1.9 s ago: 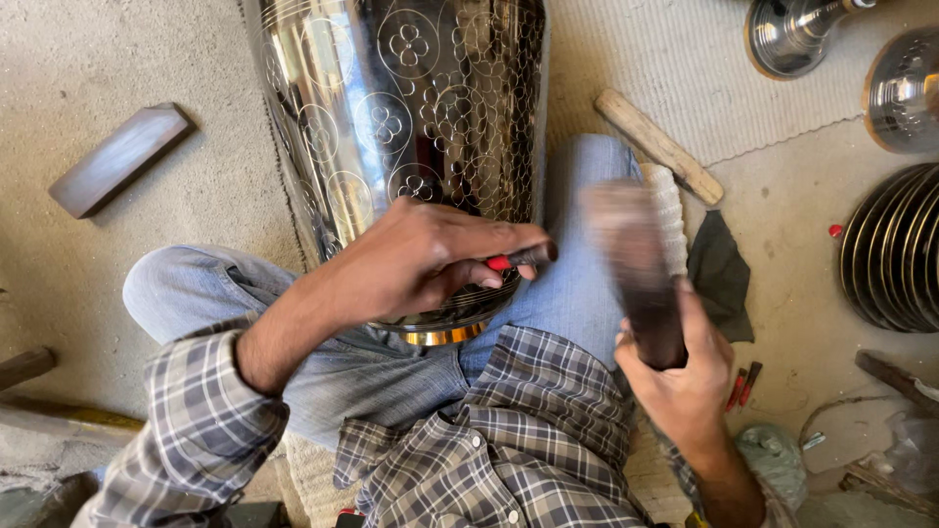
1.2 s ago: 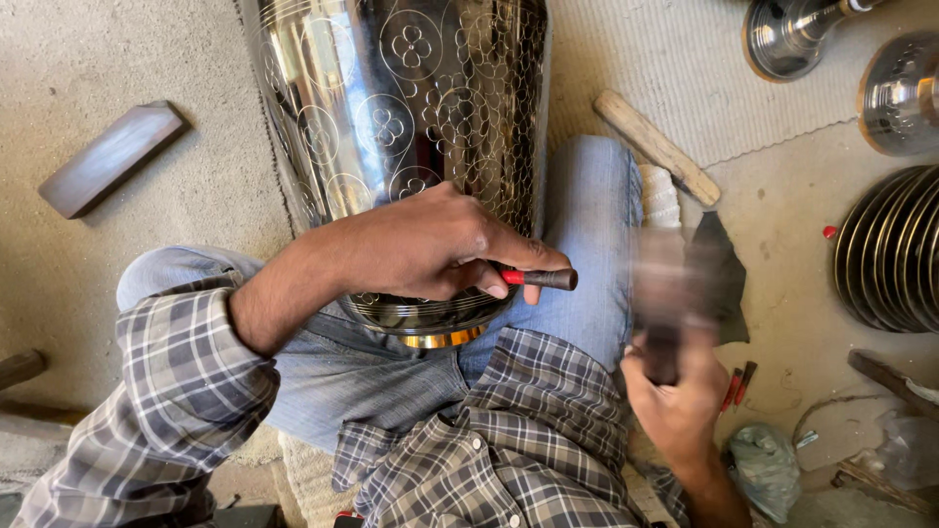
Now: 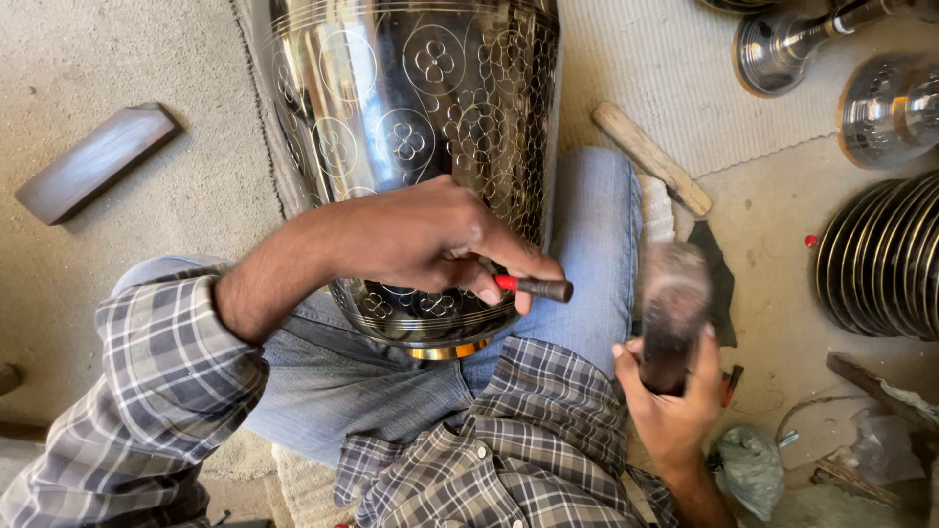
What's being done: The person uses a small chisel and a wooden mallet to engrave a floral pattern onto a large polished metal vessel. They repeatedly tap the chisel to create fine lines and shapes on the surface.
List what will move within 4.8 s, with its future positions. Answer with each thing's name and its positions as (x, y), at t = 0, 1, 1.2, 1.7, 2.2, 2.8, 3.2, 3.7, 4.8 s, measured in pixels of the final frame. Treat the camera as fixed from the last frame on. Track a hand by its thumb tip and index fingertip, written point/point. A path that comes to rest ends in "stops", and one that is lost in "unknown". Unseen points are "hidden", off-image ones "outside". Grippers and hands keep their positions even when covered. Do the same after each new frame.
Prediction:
small metal chisel with red band: (528, 286) (494, 259) (463, 244) (414, 269) (479, 234) (451, 246) (405, 261) (376, 261) (513, 253)
dark wooden mallet: (672, 315) (600, 248) (643, 161) (434, 202) (587, 178) (528, 187) (459, 195) (443, 186) (700, 216)
left hand: (495, 291)/(551, 282) (461, 265)/(509, 230) (459, 259)/(475, 220) (434, 270)/(409, 253) (472, 248)/(477, 198) (457, 251)/(459, 206) (431, 260)/(398, 231) (421, 263)/(361, 243) (472, 263)/(532, 227)
right hand: (624, 351)/(708, 318) (647, 290)/(676, 229) (665, 258)/(736, 161) (635, 216)/(491, 163) (686, 228)/(681, 126) (642, 218)/(605, 122) (633, 197)/(482, 118) (651, 182)/(481, 128) (667, 283)/(725, 198)

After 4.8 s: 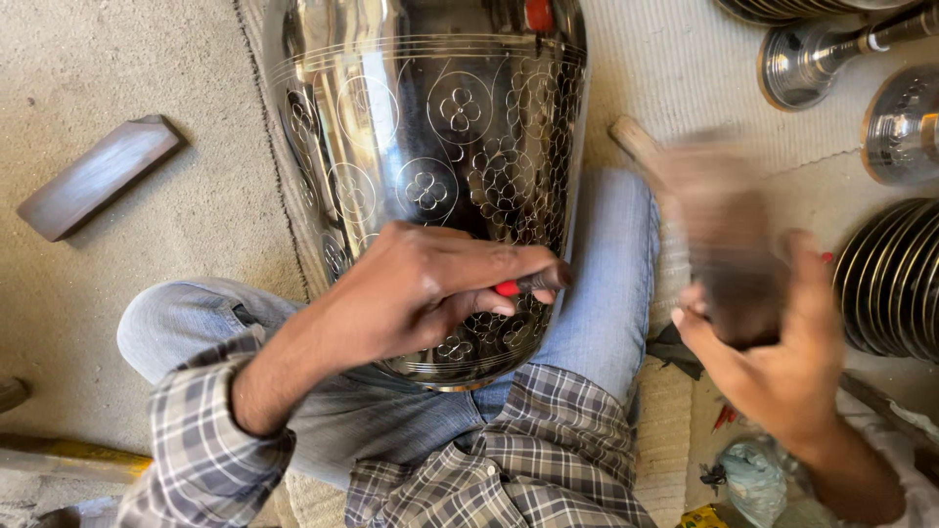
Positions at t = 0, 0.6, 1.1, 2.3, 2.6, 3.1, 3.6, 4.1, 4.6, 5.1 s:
small metal chisel with red band: (528, 282) (521, 250) (546, 297) (432, 284) (383, 293) (425, 277) (469, 261) (509, 265) (488, 255) (402, 268)
dark wooden mallet: (722, 246) (674, 287) (651, 306) (508, 227) (413, 137) (439, 233) (589, 180) (685, 244) (603, 227) (778, 115)
left hand: (485, 287)/(549, 259) (498, 274)/(548, 237) (486, 293)/(573, 281) (447, 281)/(421, 251) (430, 286)/(368, 280) (418, 290)/(369, 267) (476, 278)/(477, 242) (480, 279)/(529, 237) (476, 267)/(504, 223) (443, 270)/(396, 243)
right hand: (683, 310)/(750, 233) (657, 341)/(717, 283) (666, 337)/(761, 303) (685, 221)/(546, 164) (675, 200)/(538, 132) (645, 188)/(470, 183) (663, 272)/(647, 165) (653, 312)/(730, 227) (668, 289)/(695, 195) (692, 224)/(691, 158)

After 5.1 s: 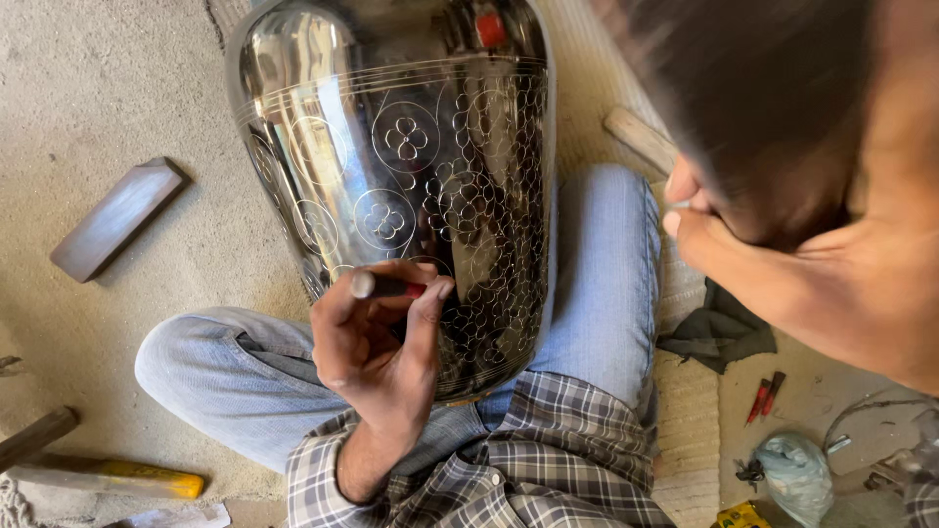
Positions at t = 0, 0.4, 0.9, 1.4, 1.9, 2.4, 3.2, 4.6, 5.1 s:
small metal chisel with red band: (392, 287) (458, 264) (526, 274) (542, 298) (557, 288) (549, 290) (457, 253) (392, 271) (421, 269)
dark wooden mallet: (756, 103) (565, 203) (764, 223) (719, 298) (645, 314) (631, 309) (821, 156) (701, 268) (600, 212)
left hand: (434, 285)/(382, 264) (466, 269)/(458, 244) (475, 287)/(528, 254) (480, 290)/(561, 283) (522, 302)/(585, 277) (502, 294)/(575, 276) (471, 268)/(465, 230) (430, 277)/(387, 247) (453, 270)/(401, 253)
right hand: (681, 222)/(662, 159) (694, 253)/(632, 168) (657, 322)/(710, 239) (659, 339)/(711, 301) (629, 359)/(687, 302) (629, 350)/(678, 294) (702, 247)/(797, 142) (604, 322)/(651, 271) (665, 268)/(714, 196)

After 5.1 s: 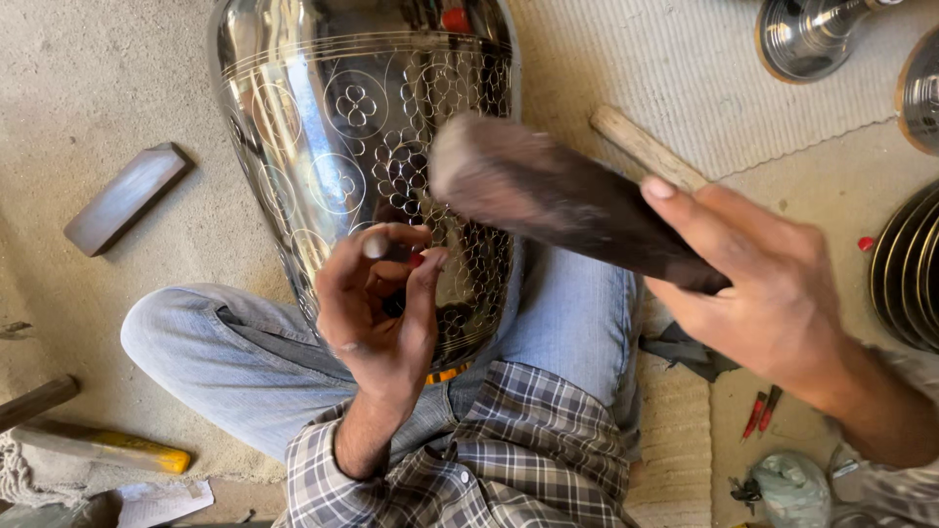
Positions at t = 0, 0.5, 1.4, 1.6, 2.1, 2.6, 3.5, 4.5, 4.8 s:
small metal chisel with red band: (396, 252) (445, 231) (433, 232) (435, 235) (428, 272) (434, 245) (433, 241) (444, 258) (428, 255)
dark wooden mallet: (575, 202) (550, 174) (607, 169) (698, 142) (541, 224) (766, 151) (637, 244) (559, 226) (583, 202)
left hand: (430, 256)/(374, 233) (457, 249)/(436, 212) (447, 252)/(428, 203) (447, 253)/(433, 207) (439, 267)/(413, 233) (451, 260)/(438, 217) (453, 260)/(451, 220) (453, 266)/(436, 215) (444, 275)/(432, 223)
right hand: (645, 264)/(678, 183) (675, 246)/(625, 162) (680, 231)/(712, 147) (678, 227)/(682, 149) (675, 252)/(585, 168) (695, 248)/(786, 145) (632, 316)/(670, 244) (687, 275)/(627, 203) (690, 266)/(662, 182)

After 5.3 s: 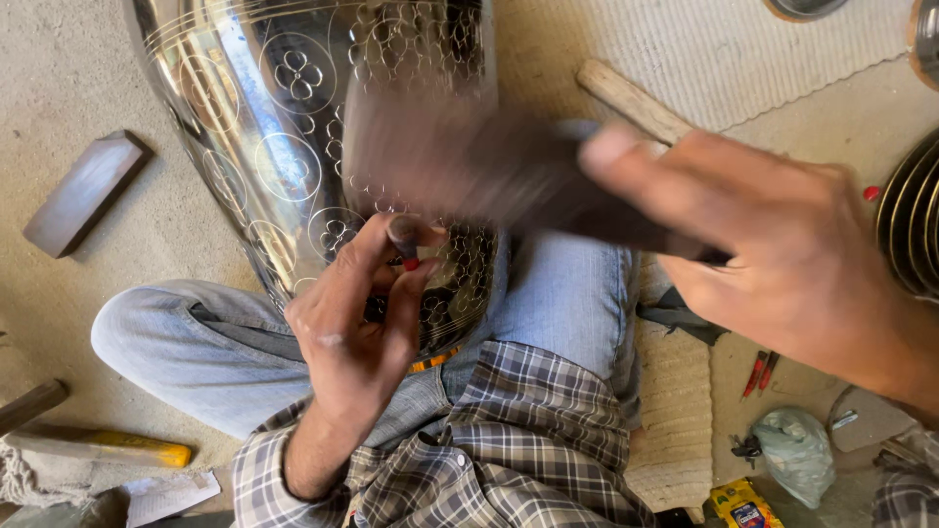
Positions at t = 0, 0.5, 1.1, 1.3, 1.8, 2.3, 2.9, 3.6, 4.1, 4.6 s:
small metal chisel with red band: (406, 246) (416, 244) (464, 245) (490, 252) (522, 291) (358, 241) (382, 249) (423, 228) (462, 232) (486, 240)
dark wooden mallet: (521, 173) (554, 169) (577, 219) (590, 249) (648, 294) (707, 264) (573, 198) (554, 152) (580, 208) (647, 215)
left hand: (420, 260)/(399, 214) (432, 259)/(406, 215) (459, 258)/(476, 217) (468, 271)/(506, 224) (478, 297)/(539, 281) (393, 246)/(354, 201) (414, 254)/(355, 218) (436, 247)/(409, 201) (463, 255)/(467, 194) (457, 258)/(496, 218)
right hand: (656, 231)/(599, 149) (668, 222)/(621, 144) (644, 281)/(651, 183) (621, 314)/(658, 221) (587, 342)/(633, 292) (582, 307)/(615, 281) (637, 262)/(688, 201) (659, 250)/(620, 164) (647, 277)/(657, 178) (625, 313)/(659, 220)

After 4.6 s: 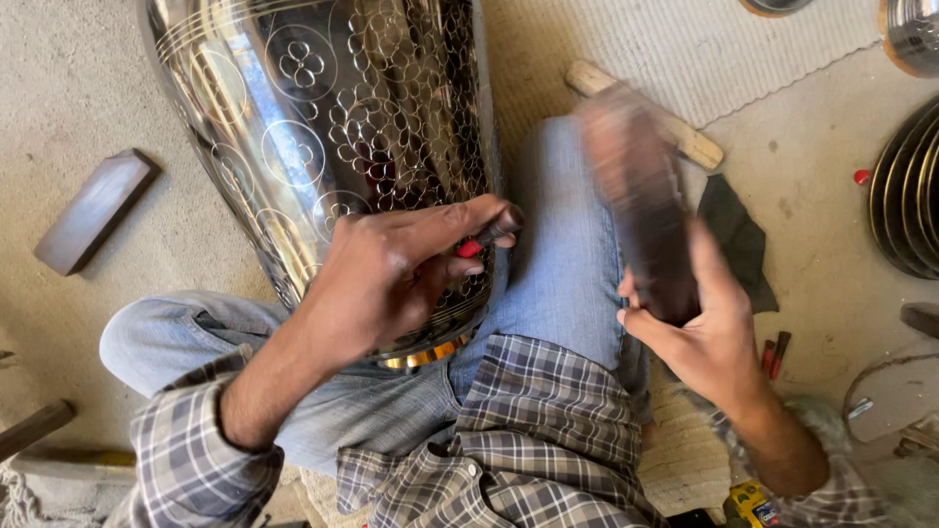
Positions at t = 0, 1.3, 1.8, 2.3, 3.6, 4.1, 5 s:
small metal chisel with red band: (486, 236) (439, 225) (440, 235) (407, 258) (395, 248) (412, 253) (425, 250)
dark wooden mallet: (643, 205) (603, 252) (622, 135) (498, 194) (556, 204) (506, 168) (593, 146)
left hand: (458, 256)/(495, 213) (445, 244)/(452, 193) (442, 252)/(440, 196) (421, 258)/(395, 225) (416, 259)/(407, 217) (423, 262)/(416, 229) (434, 264)/(428, 227)
right hand: (628, 306)/(655, 208) (615, 312)/(660, 252) (630, 256)/(656, 138) (626, 213)/(568, 149) (637, 256)/(616, 172) (605, 228)/(557, 153) (643, 241)/(697, 147)

